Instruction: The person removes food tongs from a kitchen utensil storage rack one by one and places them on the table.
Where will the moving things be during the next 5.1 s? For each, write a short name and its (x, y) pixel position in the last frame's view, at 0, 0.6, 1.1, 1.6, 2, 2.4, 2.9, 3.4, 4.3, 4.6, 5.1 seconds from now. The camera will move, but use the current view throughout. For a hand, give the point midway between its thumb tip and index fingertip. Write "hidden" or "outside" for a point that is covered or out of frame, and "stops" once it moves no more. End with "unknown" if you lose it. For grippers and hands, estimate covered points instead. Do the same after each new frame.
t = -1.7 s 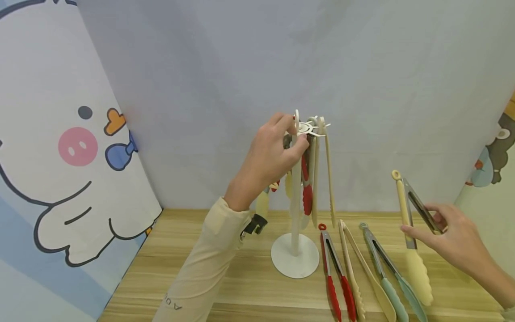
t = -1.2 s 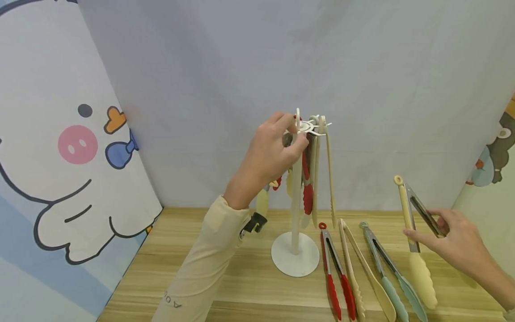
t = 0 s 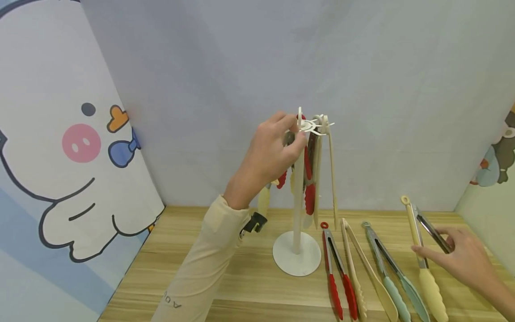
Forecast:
yellow-tipped steel tongs: (424, 257) (423, 263) (422, 267) (422, 272) (422, 272) (421, 272) (416, 271) stops
left hand: (292, 140) (292, 139) (292, 140) (291, 141) (291, 140) (292, 141) (291, 141) (294, 138) (302, 140) stops
right hand: (411, 234) (412, 240) (412, 245) (411, 250) (409, 250) (408, 248) (404, 251) (403, 255) (403, 256) (404, 255) (408, 251)

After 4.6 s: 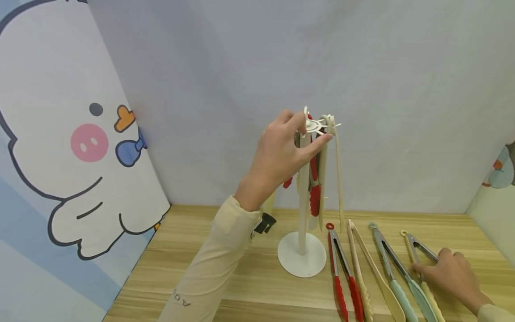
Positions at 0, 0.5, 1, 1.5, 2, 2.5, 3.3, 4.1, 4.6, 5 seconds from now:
yellow-tipped steel tongs: (270, 200) (270, 200) (270, 200) (270, 200) (270, 200) (270, 200) (270, 200) (270, 200) (285, 172) (286, 172)
left hand: (308, 141) (309, 141) (307, 141) (300, 139) (297, 135) (285, 128) (274, 134) (281, 143) (286, 153) (286, 155)
right hand: (412, 258) (416, 254) (423, 242) (421, 224) (418, 211) (413, 194) (385, 162) (340, 131) (309, 132) (307, 135)

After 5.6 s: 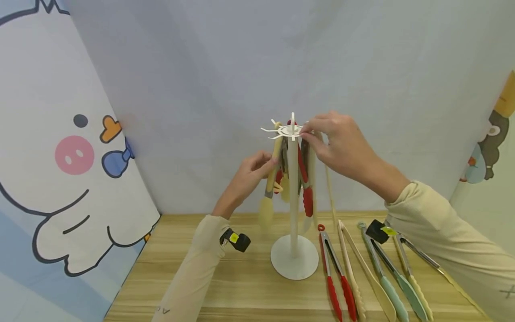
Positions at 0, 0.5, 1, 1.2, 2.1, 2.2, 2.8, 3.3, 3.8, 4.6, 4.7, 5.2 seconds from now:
yellow-tipped steel tongs: (272, 177) (276, 177) (279, 182) (278, 182) (271, 182) (270, 183) (269, 186) (269, 186) (266, 186) (260, 186) stops
left hand: (272, 163) (273, 167) (275, 163) (274, 165) (269, 166) (268, 167) (267, 170) (266, 169) (262, 168) (254, 165) (253, 165) (251, 168)
right hand: (296, 139) (298, 137) (301, 136) (296, 132) (288, 127) (289, 126) (287, 127) (282, 142) stops

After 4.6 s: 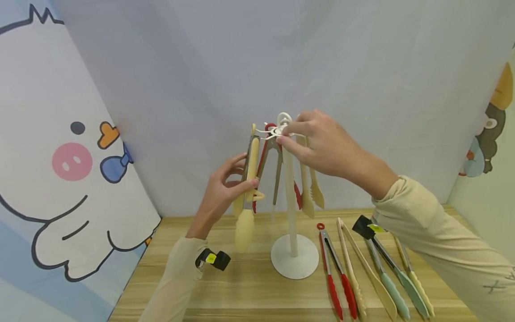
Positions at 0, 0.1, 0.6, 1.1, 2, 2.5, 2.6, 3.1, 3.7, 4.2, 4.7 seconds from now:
yellow-tipped steel tongs: (250, 186) (249, 186) (248, 190) (250, 197) (249, 211) (250, 219) (250, 220) (250, 228) (252, 236) (254, 241) (259, 248)
left hand: (250, 166) (249, 166) (247, 169) (246, 174) (244, 188) (245, 194) (245, 196) (246, 202) (247, 208) (249, 214) (255, 221)

